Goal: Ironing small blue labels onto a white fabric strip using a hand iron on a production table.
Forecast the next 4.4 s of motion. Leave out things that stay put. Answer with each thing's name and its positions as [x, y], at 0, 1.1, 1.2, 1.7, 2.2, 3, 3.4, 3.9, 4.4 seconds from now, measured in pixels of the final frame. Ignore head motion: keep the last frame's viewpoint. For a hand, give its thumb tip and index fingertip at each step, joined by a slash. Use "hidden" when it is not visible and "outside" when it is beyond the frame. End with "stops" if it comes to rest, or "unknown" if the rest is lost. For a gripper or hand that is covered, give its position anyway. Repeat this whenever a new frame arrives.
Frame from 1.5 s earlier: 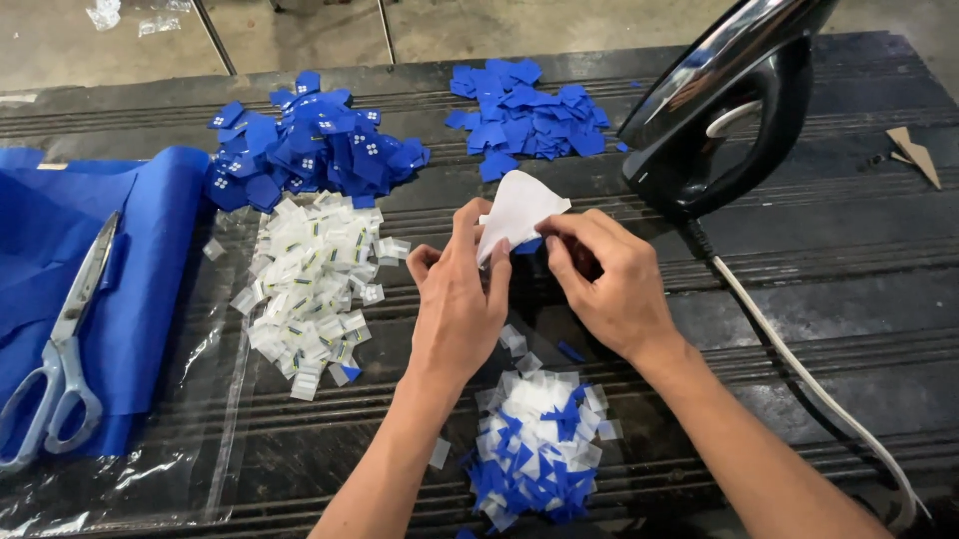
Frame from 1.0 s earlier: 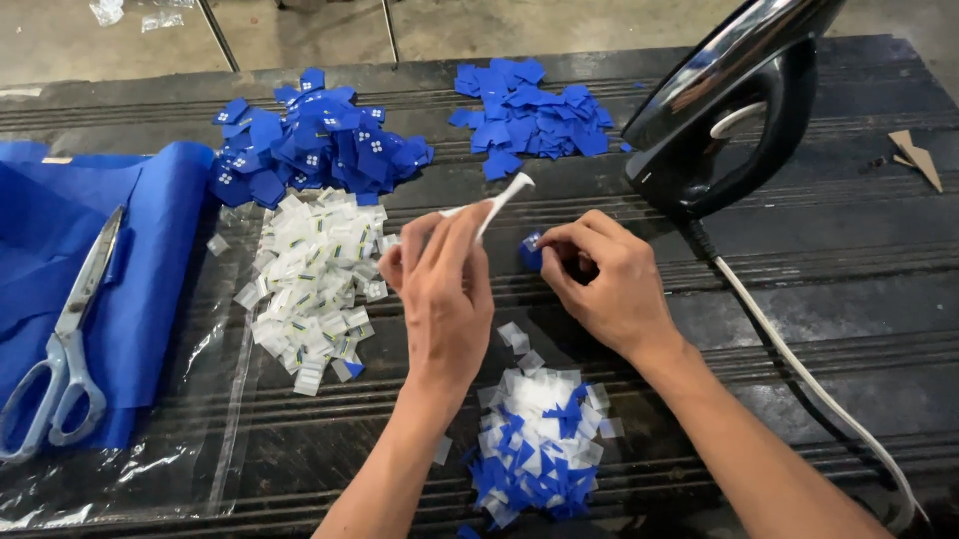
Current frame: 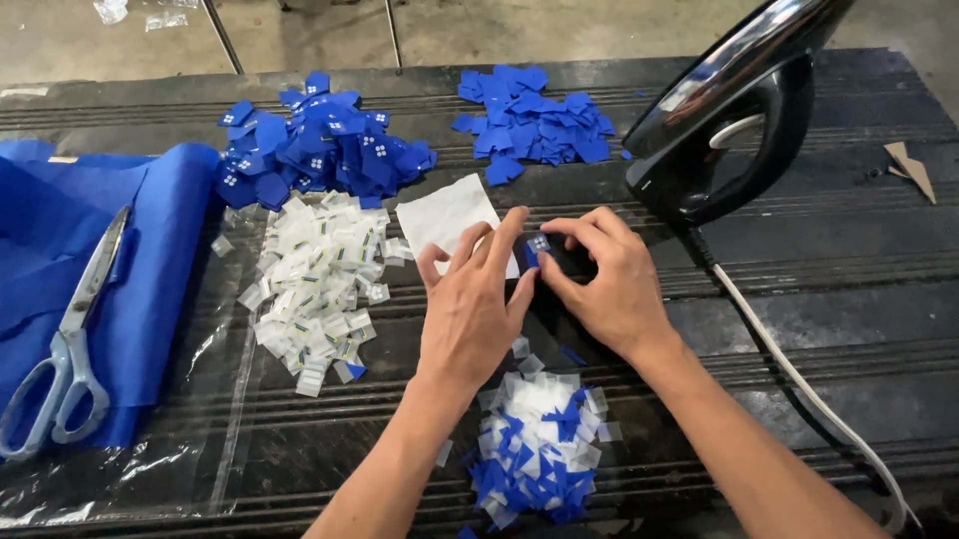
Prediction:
blue pentagon fabric label: [536, 252] [540, 252] [540, 250] [534, 242] [535, 243] [532, 238] [531, 240] [532, 246] [519, 237]
clear backing film square: [538, 244] [540, 241] [540, 240] [534, 234] [535, 235] [532, 234] [531, 234] [533, 236] [542, 286]
left hand: [531, 272]/[525, 209] [531, 256]/[528, 221] [529, 256]/[532, 226] [522, 250]/[527, 238] [528, 251]/[529, 241] [523, 251]/[527, 238] [521, 250]/[527, 235] [520, 251]/[526, 235] [505, 241]/[510, 222]
right hand: [538, 257]/[540, 230] [544, 242]/[551, 243] [547, 241]/[548, 244] [534, 239]/[542, 235] [539, 244]/[541, 237] [531, 249]/[537, 234] [533, 246]/[534, 235] [539, 241]/[540, 234] [548, 291]/[544, 274]

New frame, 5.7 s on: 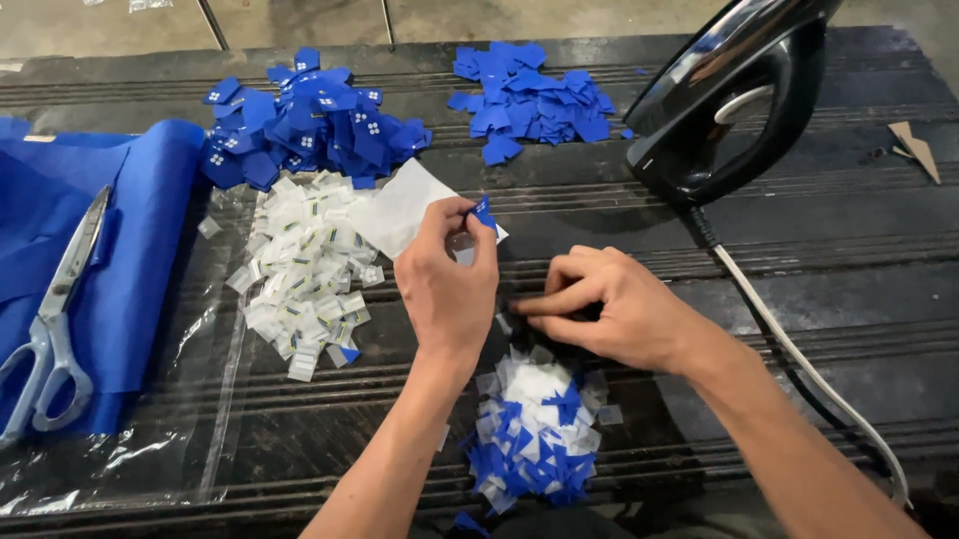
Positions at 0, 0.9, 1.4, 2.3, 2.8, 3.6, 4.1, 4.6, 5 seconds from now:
white fabric square: [415, 214] [423, 208] [445, 206] [459, 202] stops
blue pentagon fabric label: [484, 214] [487, 216] [514, 227] [529, 228] [536, 236] stops
left hand: [471, 218]/[475, 209] [475, 221]/[480, 214] [500, 231]/[509, 228] [497, 223]/[503, 205] [521, 225]/[525, 234] [526, 228]/[528, 240] [519, 225]/[523, 240] stops
right hand: [533, 319]/[520, 320] [551, 250]/[534, 239] [516, 236]/[512, 213] [542, 228]/[538, 229] [540, 227]/[536, 224] [536, 224]/[533, 230] [538, 213]/[528, 216] [540, 220]/[534, 225] [537, 227]/[532, 221]

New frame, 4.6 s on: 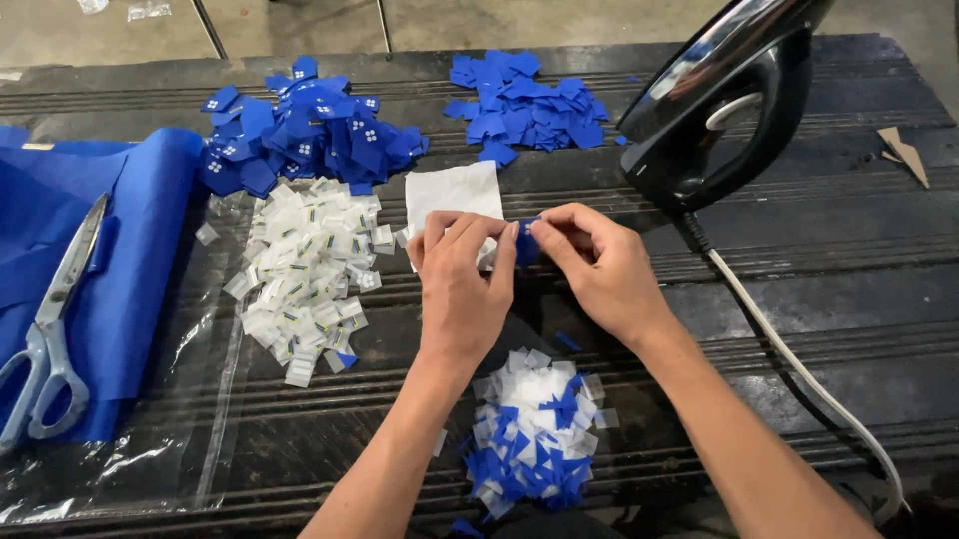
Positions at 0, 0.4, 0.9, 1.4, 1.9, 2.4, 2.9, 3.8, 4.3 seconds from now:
blue pentagon fabric label: [527, 241] [529, 242] [533, 242] [536, 239] [535, 236] [533, 234] [535, 231] [321, 121] hidden
left hand: [512, 230]/[517, 242] [512, 232]/[518, 242] [518, 232]/[521, 241] [525, 231]/[522, 242] [527, 231]/[523, 245] [523, 224]/[522, 241] [524, 221]/[523, 241] [339, 116]/[337, 126] [434, 163]/[445, 182]

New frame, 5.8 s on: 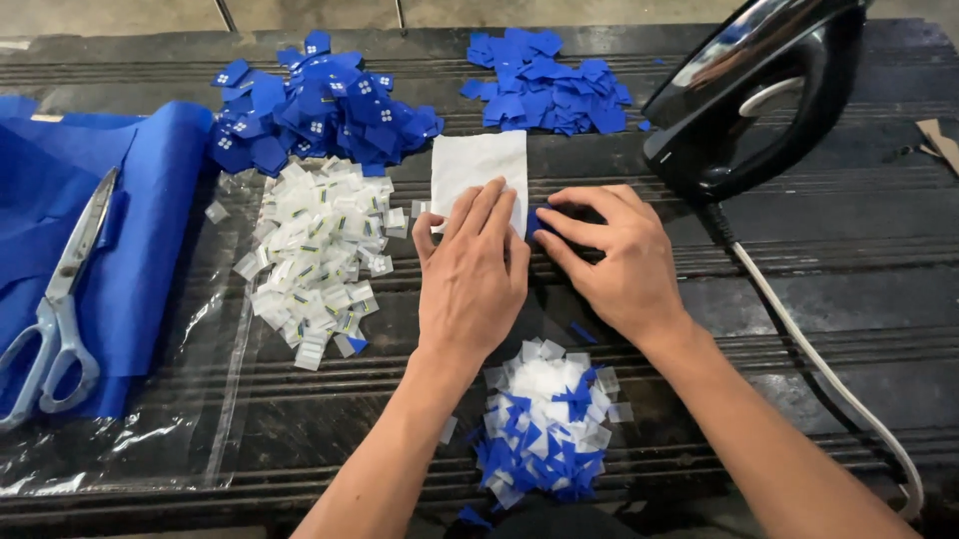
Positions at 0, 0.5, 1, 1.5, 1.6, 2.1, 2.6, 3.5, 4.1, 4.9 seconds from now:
white fabric square: [481, 183] [481, 183] [481, 183] [481, 183] [483, 187] [455, 195] stops
left hand: [514, 234]/[513, 194] [412, 254]/[397, 235] [383, 266]/[380, 241] [464, 205]/[453, 161] [481, 199]/[479, 151] [423, 202]/[410, 157] [525, 228]/[493, 165] [401, 231]/[408, 223] [522, 250]/[535, 236] [526, 255]/[535, 236]
right hand: [541, 230]/[540, 214] [560, 212]/[556, 205] [558, 212]/[553, 207] [543, 233]/[547, 220] [544, 233]/[545, 220] [546, 230]/[548, 217] [528, 247]/[541, 199] [543, 228]/[547, 219] [550, 222]/[547, 218] [548, 223]/[547, 205]

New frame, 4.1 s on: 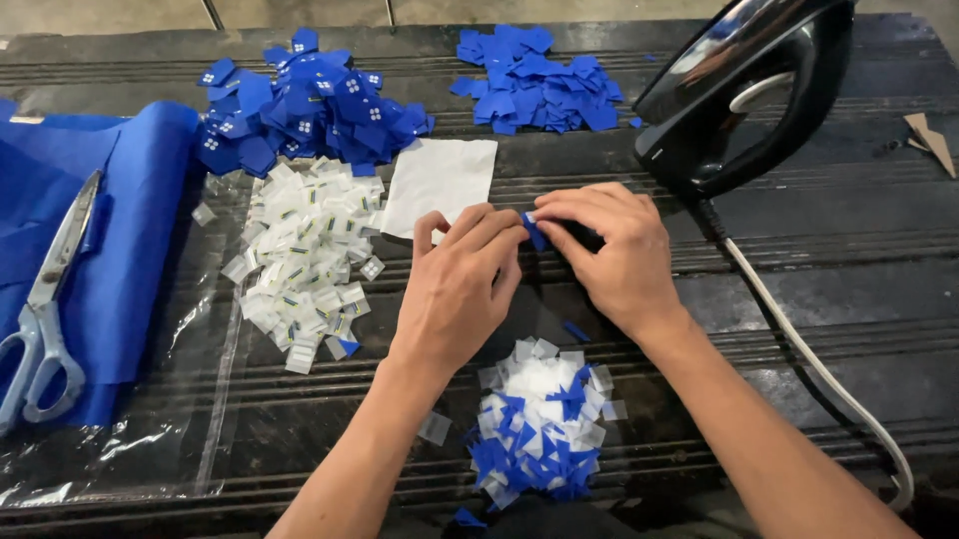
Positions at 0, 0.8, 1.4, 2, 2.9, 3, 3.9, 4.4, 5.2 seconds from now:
left hand: [514, 248]/[527, 235] [518, 253]/[527, 234] [517, 254]/[527, 233] [514, 253]/[525, 233] [516, 256]/[525, 235] [516, 254]/[524, 235] [515, 255]/[523, 234] [513, 255]/[521, 233] [458, 266]/[472, 207]
right hand: [542, 220]/[539, 216] [540, 221]/[538, 203] [542, 221]/[539, 200] [538, 229]/[542, 191] [537, 222]/[534, 194] [536, 223]/[534, 194] [534, 224]/[533, 194] [536, 234]/[545, 186] [556, 189]/[556, 181]

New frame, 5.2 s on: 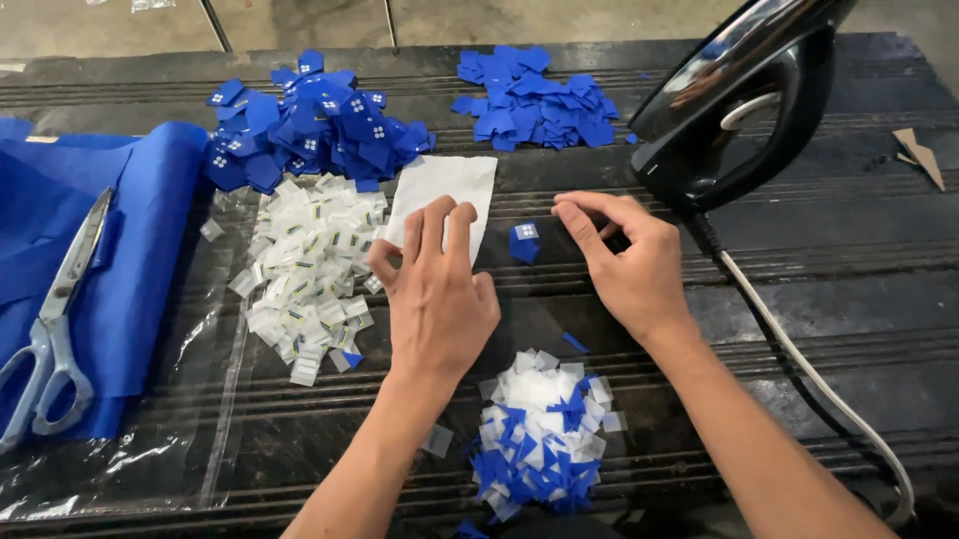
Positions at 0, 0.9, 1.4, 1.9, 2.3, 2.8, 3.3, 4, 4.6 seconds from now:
white fabric square: [442, 205] [501, 223] [534, 239] [531, 242] [530, 251] stops
black hand iron: [737, 100] [737, 100] [737, 100] [737, 100] [737, 100] [737, 100] [737, 100] [728, 77] [685, 259]
left hand: [460, 279]/[474, 222] [506, 256]/[528, 233] [486, 222]/[469, 186] [486, 237]/[479, 200] [492, 235]/[490, 204] [503, 256]/[503, 232] [506, 259]/[502, 233] [506, 258]/[502, 233] [512, 263]/[504, 233]
right hand: [555, 205]/[555, 197] [555, 207]/[528, 189] [571, 210]/[563, 193] [566, 222]/[565, 198] [559, 223]/[562, 203] [551, 236]/[555, 215] [714, 162]/[759, 189] [777, 75]/[785, 96] [619, 182]/[697, 225]

